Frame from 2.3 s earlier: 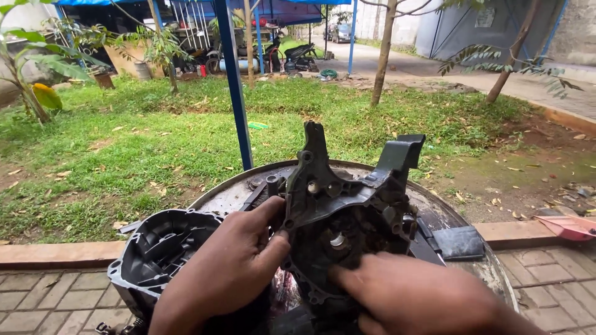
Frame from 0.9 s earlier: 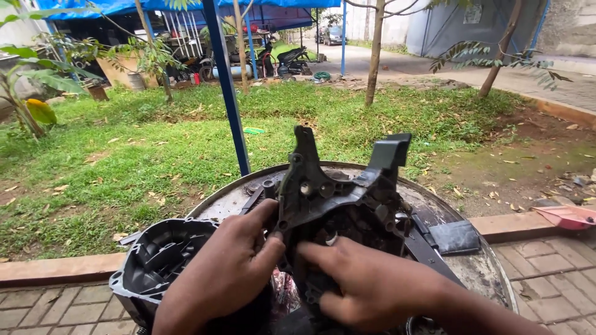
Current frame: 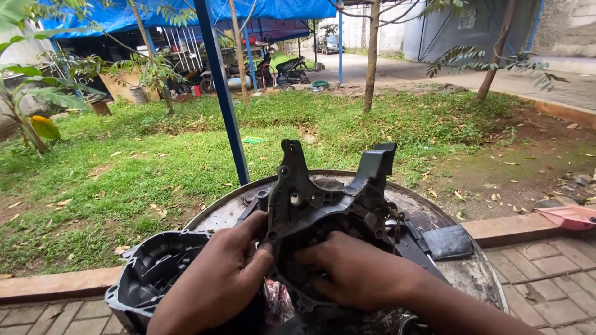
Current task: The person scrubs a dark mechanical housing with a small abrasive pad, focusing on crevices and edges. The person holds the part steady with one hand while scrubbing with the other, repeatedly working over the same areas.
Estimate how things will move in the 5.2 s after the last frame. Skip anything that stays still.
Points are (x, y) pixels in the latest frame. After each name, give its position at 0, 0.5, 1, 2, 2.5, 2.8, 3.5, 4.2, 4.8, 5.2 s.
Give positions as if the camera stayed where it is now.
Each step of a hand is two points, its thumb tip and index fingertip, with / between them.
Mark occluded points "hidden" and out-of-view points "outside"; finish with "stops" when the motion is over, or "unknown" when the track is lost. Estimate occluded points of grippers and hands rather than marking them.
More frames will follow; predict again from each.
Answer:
right hand: (311, 283)/(308, 282) (294, 278)/(280, 270) (309, 303)/(291, 295) (298, 291)/(259, 243) (298, 292)/(260, 266) (301, 297)/(263, 285) (298, 290)/(258, 261) (298, 296)/(269, 284) (297, 279)/(268, 262) (296, 288)/(269, 266)

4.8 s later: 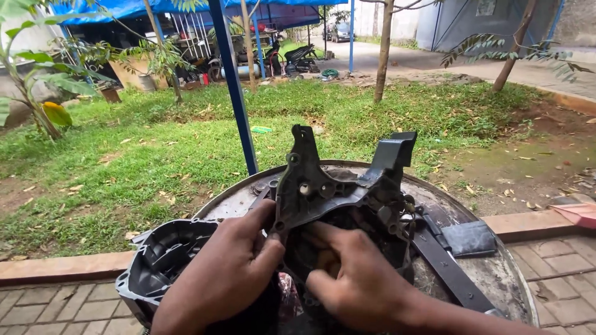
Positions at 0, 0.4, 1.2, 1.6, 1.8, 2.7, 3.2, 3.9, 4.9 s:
small dark abrasive pad: hidden hidden hidden (325, 272) (322, 272) (323, 278) (314, 277) (302, 277) hidden
left hand: (279, 239)/(290, 225) (277, 240)/(290, 228) (274, 241)/(291, 230) (276, 237)/(294, 225) (276, 237)/(294, 227) (275, 239)/(294, 229) (278, 239)/(288, 233) (280, 240)/(288, 221) (276, 243)/(284, 236)
right hand: (314, 272)/(283, 253) (312, 281)/(284, 258) (347, 253)/(313, 242) (346, 279)/(349, 290) (345, 281)/(348, 288) (326, 290)/(334, 290) (312, 283)/(321, 290) (313, 288)/(301, 292) (298, 303)/(263, 252)

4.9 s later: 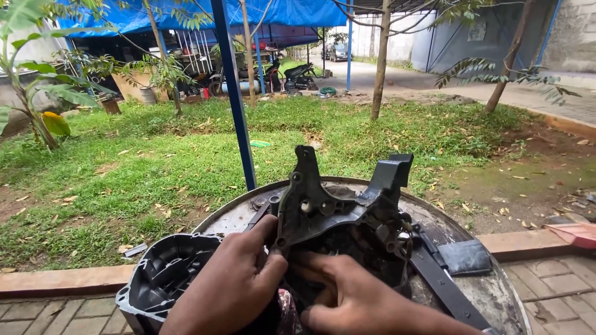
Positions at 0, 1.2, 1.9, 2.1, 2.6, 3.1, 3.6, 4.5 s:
small dark abrasive pad: hidden hidden (299, 269) (304, 271) (318, 285) (300, 265) (293, 262) (292, 264)
left hand: (280, 256)/(288, 249) (284, 258)/(287, 253) (281, 259)/(290, 254) (292, 263)/(293, 252) (289, 263)/(278, 227) (281, 242)/(299, 228) (282, 246)/(289, 253) (281, 246)/(283, 258)
right hand: (302, 316)/(267, 264) (290, 274)/(284, 250) (293, 266)/(283, 255) (302, 275)/(293, 272) (322, 303)/(318, 294) (299, 271)/(291, 265) (287, 268)/(294, 277) (290, 272)/(301, 274)

